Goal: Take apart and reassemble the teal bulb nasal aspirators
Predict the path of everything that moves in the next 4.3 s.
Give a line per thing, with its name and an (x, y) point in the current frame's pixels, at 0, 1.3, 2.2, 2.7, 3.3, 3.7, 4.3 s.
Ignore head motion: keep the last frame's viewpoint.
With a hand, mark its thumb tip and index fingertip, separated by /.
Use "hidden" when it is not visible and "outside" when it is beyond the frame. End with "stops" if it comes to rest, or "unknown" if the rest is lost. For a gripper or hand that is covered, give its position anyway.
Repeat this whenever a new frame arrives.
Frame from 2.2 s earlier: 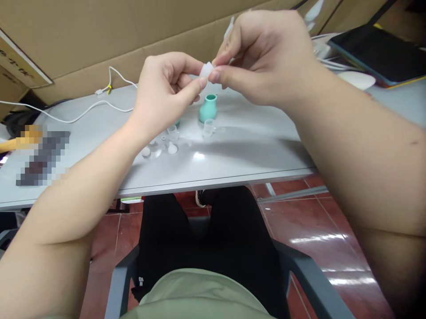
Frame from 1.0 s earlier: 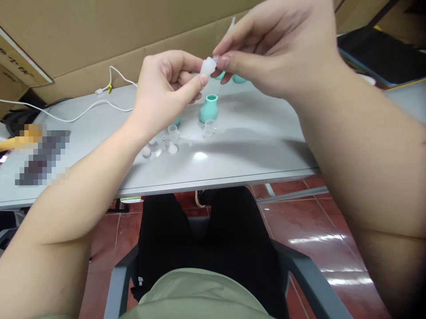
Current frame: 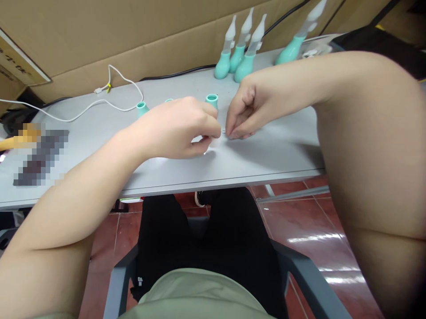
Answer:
right hand: (233, 134)/(231, 135) (227, 138)/(228, 135) (225, 128)/(231, 128) (225, 126)/(231, 125) (212, 88)/(227, 93) (157, 127)/(167, 133) (161, 143)/(171, 143)

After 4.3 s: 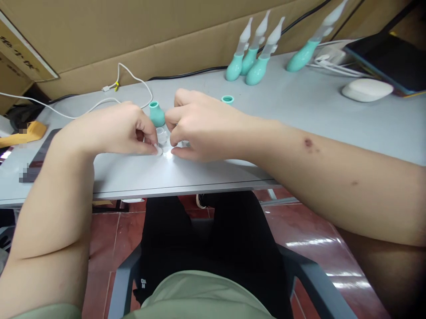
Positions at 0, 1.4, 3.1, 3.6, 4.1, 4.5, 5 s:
white nozzle tip: (158, 151) (158, 151) (160, 145) (162, 89) (167, 88) (167, 83) (168, 83)
left hand: (155, 149)/(154, 152) (156, 150)/(155, 152) (163, 148)/(159, 147) (164, 96)/(156, 86) (171, 94)/(161, 87) (179, 93)/(162, 85) (178, 91)/(158, 88)

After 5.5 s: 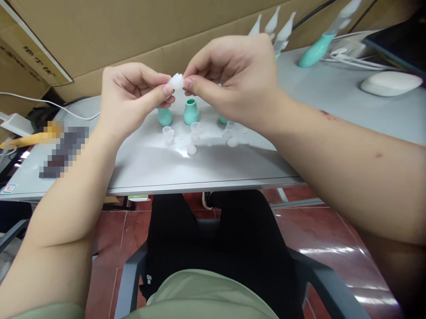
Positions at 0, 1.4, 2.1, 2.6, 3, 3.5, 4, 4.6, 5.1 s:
white nozzle tip: (176, 82) (177, 91) (177, 88) (177, 95) (178, 92) (156, 120) (162, 150) stops
clear plastic chamber: (168, 135) (168, 135) (168, 135) (168, 135) (168, 135) (168, 135) (168, 135) (170, 133) (168, 121)
left hand: (176, 94)/(167, 86) (178, 100)/(170, 92) (173, 98)/(168, 91) (174, 105)/(170, 97) (175, 102)/(173, 92) (160, 126)/(154, 116) (163, 150)/(156, 147) (172, 140)/(167, 134) (173, 130)/(167, 125)
right hand: (178, 81)/(187, 87) (175, 94)/(187, 89) (176, 93)/(187, 82) (180, 100)/(186, 94) (177, 102)/(187, 93) (172, 119)/(178, 124) (184, 131)/(183, 137) (187, 132)/(187, 136) (184, 119)/(184, 123)

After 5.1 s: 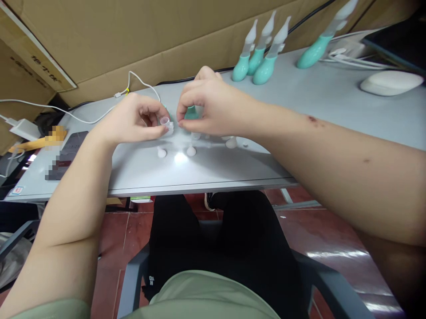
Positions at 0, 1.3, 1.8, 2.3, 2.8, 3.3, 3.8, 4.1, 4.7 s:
clear plastic chamber: (166, 125) (172, 110) (174, 102) (172, 102) (173, 103) (174, 104) (176, 105) (181, 103) (173, 92)
left hand: (171, 133)/(165, 129) (181, 115)/(174, 109) (182, 103)/(178, 92) (179, 103)/(178, 91) (177, 111)/(180, 92) (178, 112)/(183, 96) (178, 114)/(182, 94) (179, 115)/(185, 88) (179, 100)/(176, 65)
right hand: (182, 122)/(182, 126) (179, 108)/(180, 109) (180, 95)/(182, 101) (174, 101)/(176, 98) (173, 104)/(180, 101) (176, 107)/(182, 104) (176, 108)/(183, 101) (176, 113)/(189, 92) (174, 98)/(175, 84)

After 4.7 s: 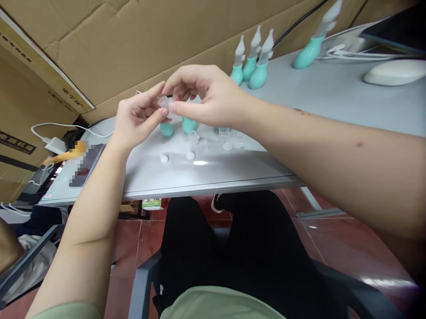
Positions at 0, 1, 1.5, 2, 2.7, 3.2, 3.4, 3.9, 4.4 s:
clear plastic chamber: (166, 106) (177, 105) (176, 106) (176, 105) (170, 98) (171, 103) (172, 106) (172, 109) (171, 110)
teal rubber bulb: (167, 128) (166, 127) (162, 121) (160, 118) (152, 112) (151, 113) (153, 114) stops
left hand: (172, 112)/(170, 85) (170, 128)/(169, 123) (167, 122)/(164, 119) (165, 115)/(161, 115) (170, 118)/(167, 106) (172, 119)/(167, 105) (172, 119)/(169, 107) (171, 121)/(170, 107) (171, 123)/(171, 107)
right hand: (168, 111)/(168, 101) (172, 103)/(182, 98) (172, 103)/(181, 98) (168, 104)/(182, 97) (166, 107)/(180, 91) (167, 111)/(173, 104) (170, 114)/(174, 107) (171, 115)/(172, 111) (171, 116)/(170, 112)

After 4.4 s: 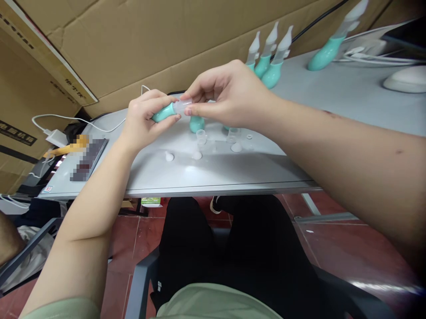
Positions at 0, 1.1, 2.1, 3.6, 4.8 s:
white nozzle tip: (169, 156) (169, 156) (170, 156) (184, 88) (185, 98)
clear plastic chamber: (182, 106) (182, 107) (160, 92) (171, 98) (176, 104)
teal rubber bulb: (163, 113) (164, 112) (146, 102) (152, 109) (158, 112)
left hand: (181, 120)/(181, 103) (181, 119)/(179, 102) (164, 105)/(155, 95) (168, 116)/(159, 98) (174, 123)/(166, 103)
right hand: (182, 113)/(182, 108) (181, 116)/(183, 110) (172, 155)/(173, 158) (185, 86)/(191, 84) (184, 102)/(188, 98)

